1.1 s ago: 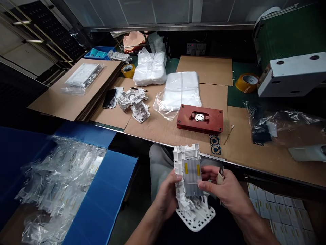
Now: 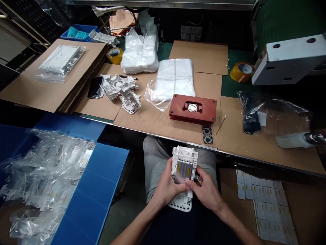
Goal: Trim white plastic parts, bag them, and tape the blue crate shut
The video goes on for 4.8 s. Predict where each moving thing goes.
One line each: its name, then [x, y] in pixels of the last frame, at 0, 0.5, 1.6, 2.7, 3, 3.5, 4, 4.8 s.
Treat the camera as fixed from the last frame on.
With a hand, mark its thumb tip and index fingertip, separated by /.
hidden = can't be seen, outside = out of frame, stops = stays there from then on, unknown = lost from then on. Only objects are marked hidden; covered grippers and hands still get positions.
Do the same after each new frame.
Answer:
white plastic housing: [183, 178] [183, 179] [182, 180] [181, 182] [180, 184] [180, 179] [179, 181] [180, 185]
beige-handled trimming knife: [199, 179] [199, 180] [197, 181] [197, 183] [195, 185] [203, 172] [199, 173] [197, 180]
left hand: [191, 186]/[179, 158] [193, 185]/[182, 161] [191, 187]/[181, 165] [191, 191]/[180, 167] [190, 196]/[180, 169] [188, 188]/[180, 163] [187, 175]/[178, 157] [188, 184]/[177, 158]
right hand: [187, 180]/[185, 166] [188, 182]/[185, 166] [186, 180]/[184, 168] [185, 182]/[183, 169] [184, 185]/[184, 173] [188, 171]/[187, 160] [184, 171]/[183, 161] [185, 178]/[183, 166]

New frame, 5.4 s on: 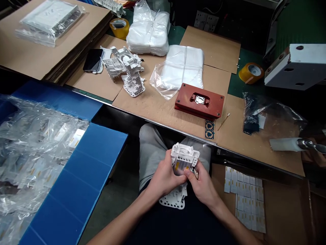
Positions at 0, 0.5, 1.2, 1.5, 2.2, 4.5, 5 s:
white plastic housing: [179, 175] [179, 172] [183, 180] [182, 178] [179, 167] hidden [179, 141]
translucent insert with yellow strips: [182, 166] [182, 162] [184, 167] [184, 166] [179, 155] hidden hidden
black square gasket: [209, 134] [209, 134] [209, 134] [209, 134] [208, 135] hidden [200, 154]
beige-handled trimming knife: [196, 173] [196, 166] [205, 163] [204, 165] [217, 135] hidden [238, 167]
left hand: [187, 175]/[179, 155] [188, 169]/[179, 153] [192, 165]/[185, 150] [190, 163]/[185, 151] [184, 151]/[176, 139] unknown
right hand: [185, 168]/[184, 160] [184, 163]/[182, 154] [190, 159]/[185, 151] [192, 161]/[185, 152] [213, 133]/[209, 132] unknown

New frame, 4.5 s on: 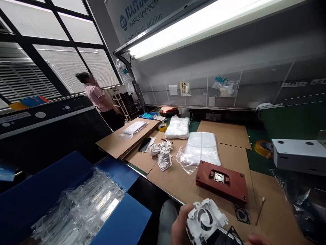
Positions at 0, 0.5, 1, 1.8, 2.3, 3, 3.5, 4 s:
white plastic housing: hidden [200, 224] [209, 232] [207, 233] [208, 234] [208, 233] [223, 228] [235, 163]
black square gasket: hidden outside [215, 239] [212, 237] [211, 237] [210, 236] [199, 212] hidden

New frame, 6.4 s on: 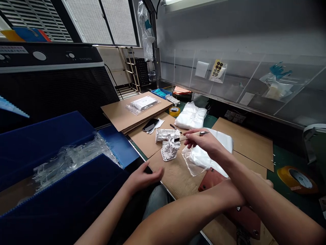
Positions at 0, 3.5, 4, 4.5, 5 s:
beige-handled trimming knife: [190, 136] [221, 158] [220, 158] [221, 155] [220, 154]
right hand: [184, 136]/[182, 136] [209, 152]/[214, 161] [209, 152]/[214, 161] [213, 152]/[218, 157] [213, 152]/[217, 157]

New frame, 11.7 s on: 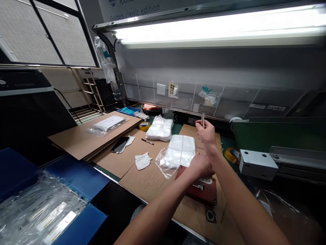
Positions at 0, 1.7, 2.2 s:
white plastic housing: [203, 183] [169, 228] hidden
beige-handled trimming knife: [203, 121] [194, 209] [157, 189]
left hand: [218, 155]/[217, 157] outside/[157, 211] unknown
right hand: [197, 122]/[196, 123] [184, 220]/[180, 216] [147, 192]/[150, 203]

